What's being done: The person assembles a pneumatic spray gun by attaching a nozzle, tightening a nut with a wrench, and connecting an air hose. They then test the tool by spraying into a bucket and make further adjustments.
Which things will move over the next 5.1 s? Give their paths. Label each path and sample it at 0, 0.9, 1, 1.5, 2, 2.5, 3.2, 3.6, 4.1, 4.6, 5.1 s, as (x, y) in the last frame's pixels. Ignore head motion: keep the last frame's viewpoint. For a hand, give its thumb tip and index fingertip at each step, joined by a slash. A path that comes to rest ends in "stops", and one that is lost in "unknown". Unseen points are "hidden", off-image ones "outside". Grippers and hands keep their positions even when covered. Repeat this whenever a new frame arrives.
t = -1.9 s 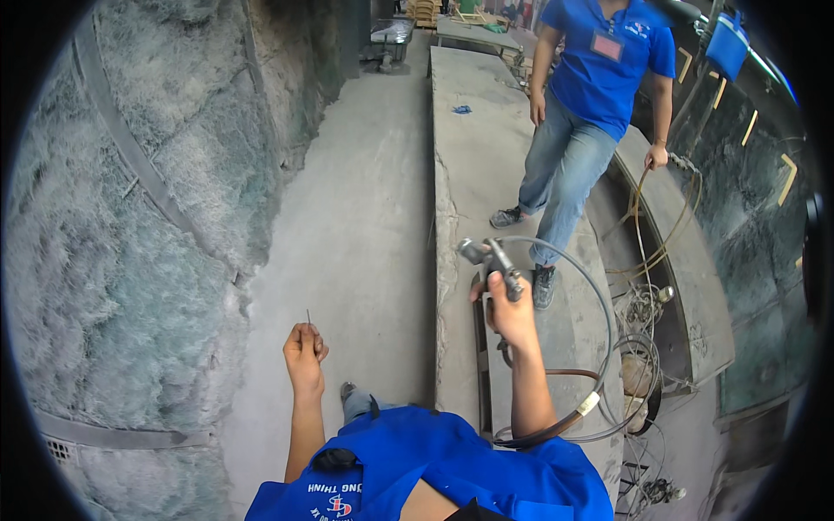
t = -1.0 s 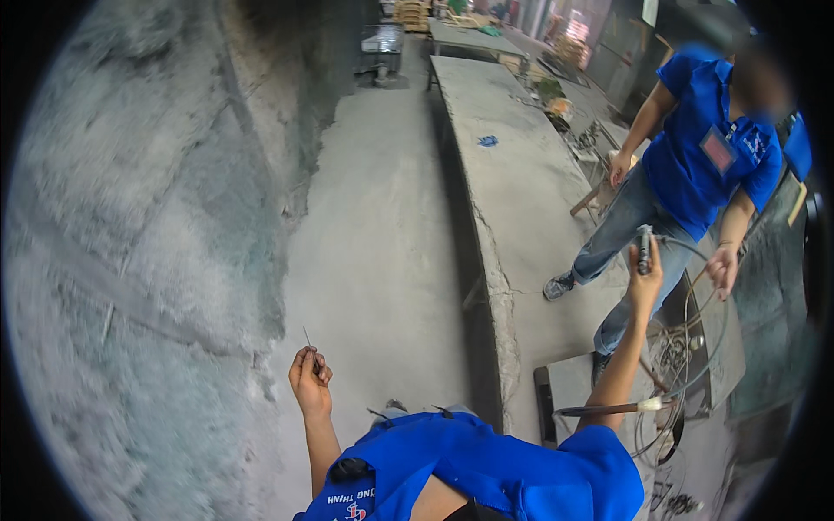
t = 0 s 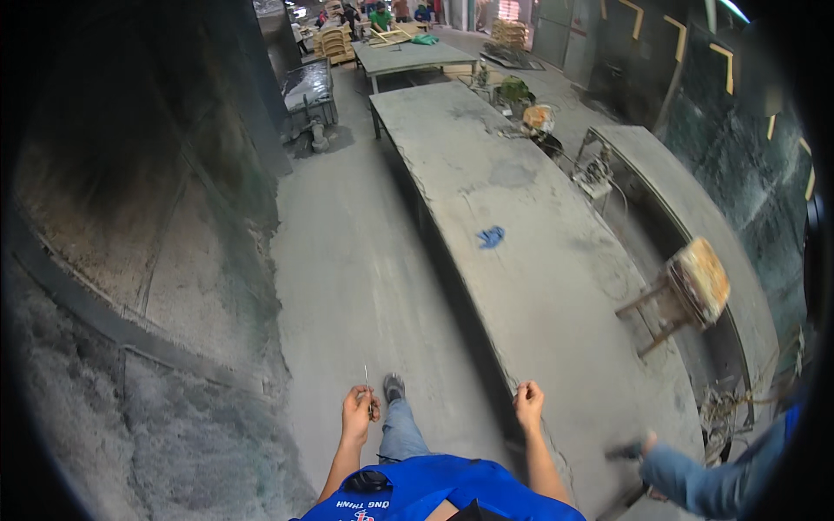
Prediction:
thin metal needle: (367, 386) (401, 83) (404, 65) (408, 116) hidden hidden (495, 129) (501, 128) (502, 130) (509, 139) (510, 140)
left hand: (369, 392)/(372, 392) (391, 102)/(390, 105) (402, 68)/(402, 72) (409, 115)/(407, 118) (419, 132)/(418, 133) (473, 101)/(473, 104) (496, 128)/(497, 130) (504, 128)/(504, 128) (504, 130)/(504, 130) (509, 138)/(508, 141) (509, 140)/(509, 141)
right hand: (526, 386)/(521, 391) (594, 247)/(592, 257) (583, 200)/(582, 207) (547, 147)/(549, 154) (532, 124)/(535, 132) (511, 122)/(513, 125) (513, 147)/(511, 141) (509, 145)/(512, 143) (508, 145)/(512, 143) (515, 145)/(517, 140) (515, 145)/(517, 140)

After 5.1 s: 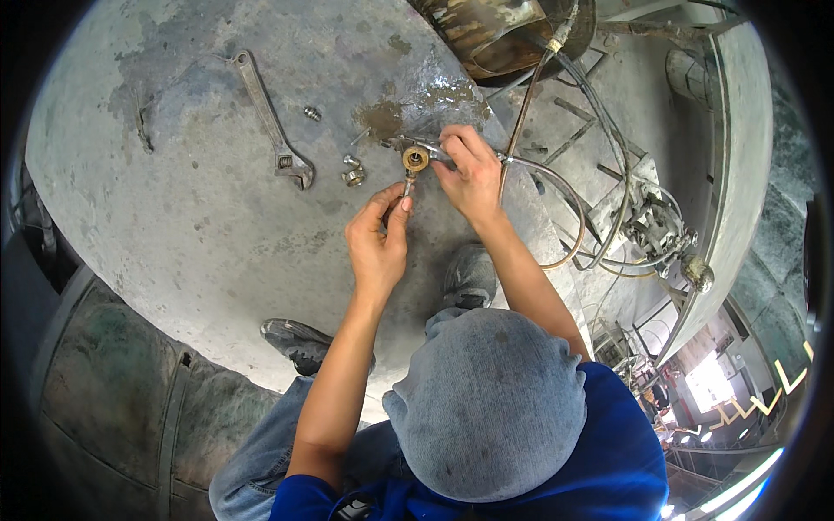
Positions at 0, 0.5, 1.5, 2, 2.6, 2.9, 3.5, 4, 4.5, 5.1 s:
thin metal needle: (408, 188) (411, 186) (410, 185) (412, 185) (407, 203) (403, 197) (384, 208) (401, 212) (372, 221) (303, 220)
silver spray gun body with brass head: (424, 156) (418, 143) (416, 152) (418, 154) (421, 124) (421, 138) (425, 136) (435, 138) (435, 138) (415, 124)
left hand: (407, 202)/(403, 188) (410, 205)/(414, 197) (413, 200)/(413, 193) (412, 193)/(415, 187) (408, 195)/(416, 195) (407, 186)/(412, 189) (384, 209)/(392, 208) (403, 215)/(410, 218) (375, 214)/(373, 212) (284, 193)/(309, 200)
right hand: (435, 165)/(442, 146) (422, 155)/(410, 123) (425, 154)/(407, 129) (426, 155)/(408, 131) (417, 130)/(415, 103) (410, 139)/(408, 128) (426, 129)/(437, 109) (400, 184)/(396, 183) (477, 139)/(462, 106) (440, 150)/(448, 101)

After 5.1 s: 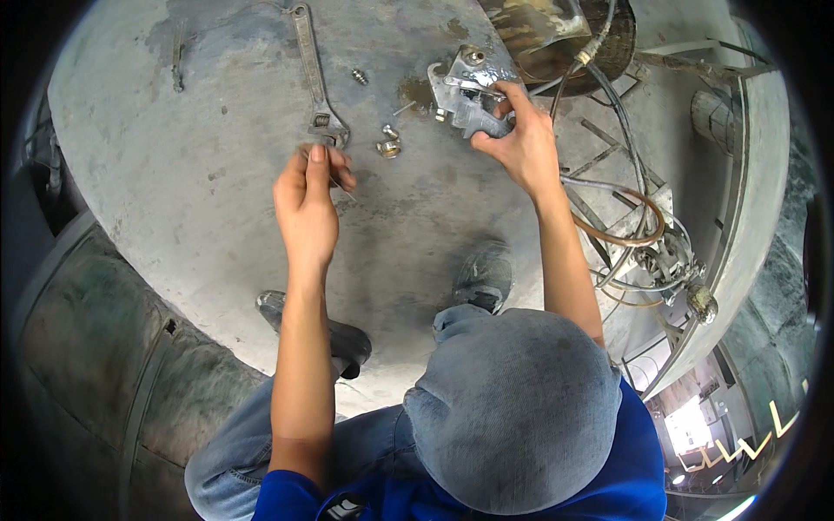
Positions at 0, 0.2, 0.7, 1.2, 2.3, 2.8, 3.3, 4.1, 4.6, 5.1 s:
thin metal needle: (334, 177) (315, 94) (338, 80) (313, 127) (341, 158) (347, 163) (346, 160) (326, 164) (336, 135) hidden
silver spray gun body with brass head: (465, 103) (460, 120) (460, 122) (433, 135) (426, 177) (437, 213) (447, 223) (485, 120) (476, 126) (484, 118)
small metal nozzle: (360, 77) (360, 77) (357, 100) (356, 126) (364, 165) (367, 170) (365, 166) (361, 159) (361, 110) (355, 69)
left hand: (320, 145)/(343, 159) (339, 77)/(328, 79) (356, 81)/(346, 78) (355, 125)/(346, 119) (360, 168)/(350, 157) (367, 176)/(355, 163) (367, 172)/(356, 159) (360, 169)/(351, 157) (362, 120)/(347, 112) (358, 72)/(347, 64)
right hand: (480, 138)/(495, 92) (481, 154)/(491, 101) (478, 162)/(486, 123) (457, 171)/(465, 131) (449, 183)/(461, 171) (448, 161)/(472, 184) (457, 158)/(480, 185) (490, 156)/(506, 107) (487, 158)/(495, 113) (487, 150)/(501, 108)

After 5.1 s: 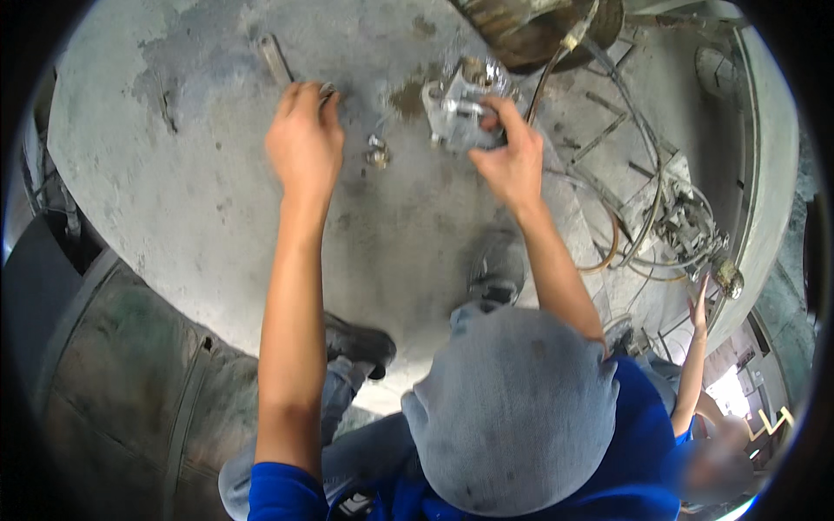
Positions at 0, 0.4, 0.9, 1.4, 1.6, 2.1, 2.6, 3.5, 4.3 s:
silver spray gun body with brass head: (464, 115) (448, 117) (407, 135) (440, 108) (434, 108) (409, 119) (412, 120) (466, 102) (443, 110)
small metal nozzle: (327, 90) (313, 160) (325, 193) (347, 250) stops
thin metal spring: (385, 119) (385, 119) (385, 119) (385, 119) (385, 119) hidden hidden hidden (419, 154)
left hand: (332, 91)/(319, 85) (311, 168)/(300, 163) (347, 201)/(335, 199) (347, 205)/(351, 194) (389, 203)/(389, 188) (388, 176)/(386, 161) (401, 167)/(394, 167) (398, 126)/(387, 116) (406, 163)/(398, 151)
right hand: (479, 144)/(484, 99) (468, 154)/(465, 98) (438, 165)/(430, 119) (424, 142)/(442, 126) (420, 143)/(445, 125) (424, 154)/(431, 120) (434, 156)/(444, 113) (461, 134)/(485, 96) (446, 149)/(465, 102)

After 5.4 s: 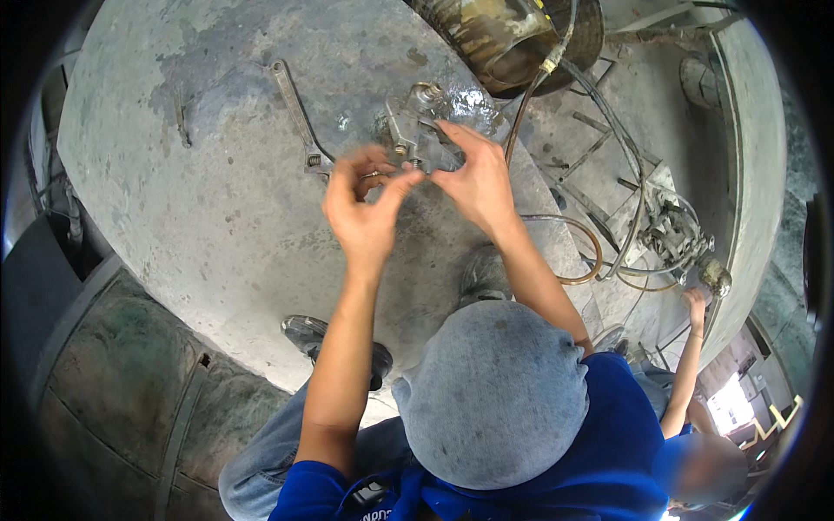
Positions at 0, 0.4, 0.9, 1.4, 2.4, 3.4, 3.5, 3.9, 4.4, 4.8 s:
silver spray gun body with brass head: (420, 133) (345, 122) (332, 141) (355, 149) (368, 151) (375, 161) (371, 161) (379, 168) stops
thin metal spring: (408, 167) (363, 147) (355, 159) hidden hidden hidden hidden hidden hidden hidden
small silver adjustment knob: (372, 165) (372, 165) (380, 166) (387, 167) (415, 165) (415, 174) (409, 171) (416, 182) stops
left hand: (399, 162)/(375, 145) (327, 104)/(325, 106) (304, 135)/(303, 136) (331, 143)/(321, 141) (357, 148)/(331, 139) (361, 158)/(336, 154) (361, 157)/(336, 153) (364, 165)/(340, 161) (363, 167)/(339, 164) (368, 162)/(333, 160)
right hand: (434, 169)/(436, 122) (405, 150)/(406, 122) (391, 159)/(397, 147) (399, 177)/(398, 158) (421, 171)/(424, 162) (417, 156)/(420, 198) (415, 159)/(421, 202) (422, 162)/(428, 203) (419, 166)/(426, 206) (413, 188)/(435, 212)

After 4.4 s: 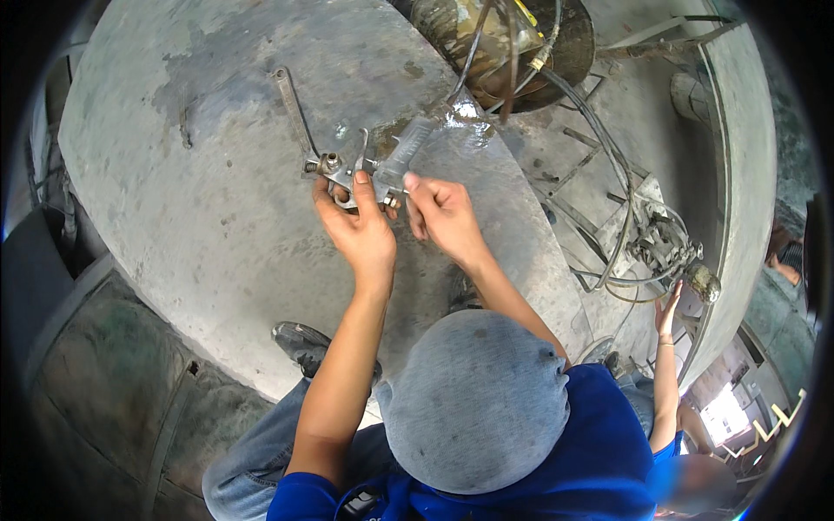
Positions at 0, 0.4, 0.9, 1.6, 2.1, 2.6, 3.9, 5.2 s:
silver spray gun body with brass head: (371, 177) (372, 173) (400, 158) (432, 133) (436, 146) (430, 153) (105, 232) (280, 131)
small metal nozzle: (344, 240) (344, 240) (344, 240) (308, 191) (317, 172) (332, 172) (310, 256) (310, 256)
small silver adjustment knob: (405, 190) (407, 187) (442, 192) (485, 167) (497, 172) (495, 175) (111, 301) (305, 195)
gray air hose: (599, 133) (599, 133) (599, 133) (599, 133) (599, 133) (599, 133) (599, 133) (513, 219)
left hand: (358, 173)/(335, 170) (363, 168)/(330, 166) (345, 198)/(343, 190) (316, 196)/(315, 186) (334, 180)/(323, 160) (320, 168)/(335, 157) (100, 195)/(101, 198) (351, 101)/(319, 88)
right hand: (412, 174)/(418, 213) (406, 194)/(426, 218) (398, 186)/(392, 131) (452, 150)/(415, 147) (474, 157)/(422, 173) (468, 170)/(420, 173) (487, 127)/(476, 119) (523, 293)/(533, 248)

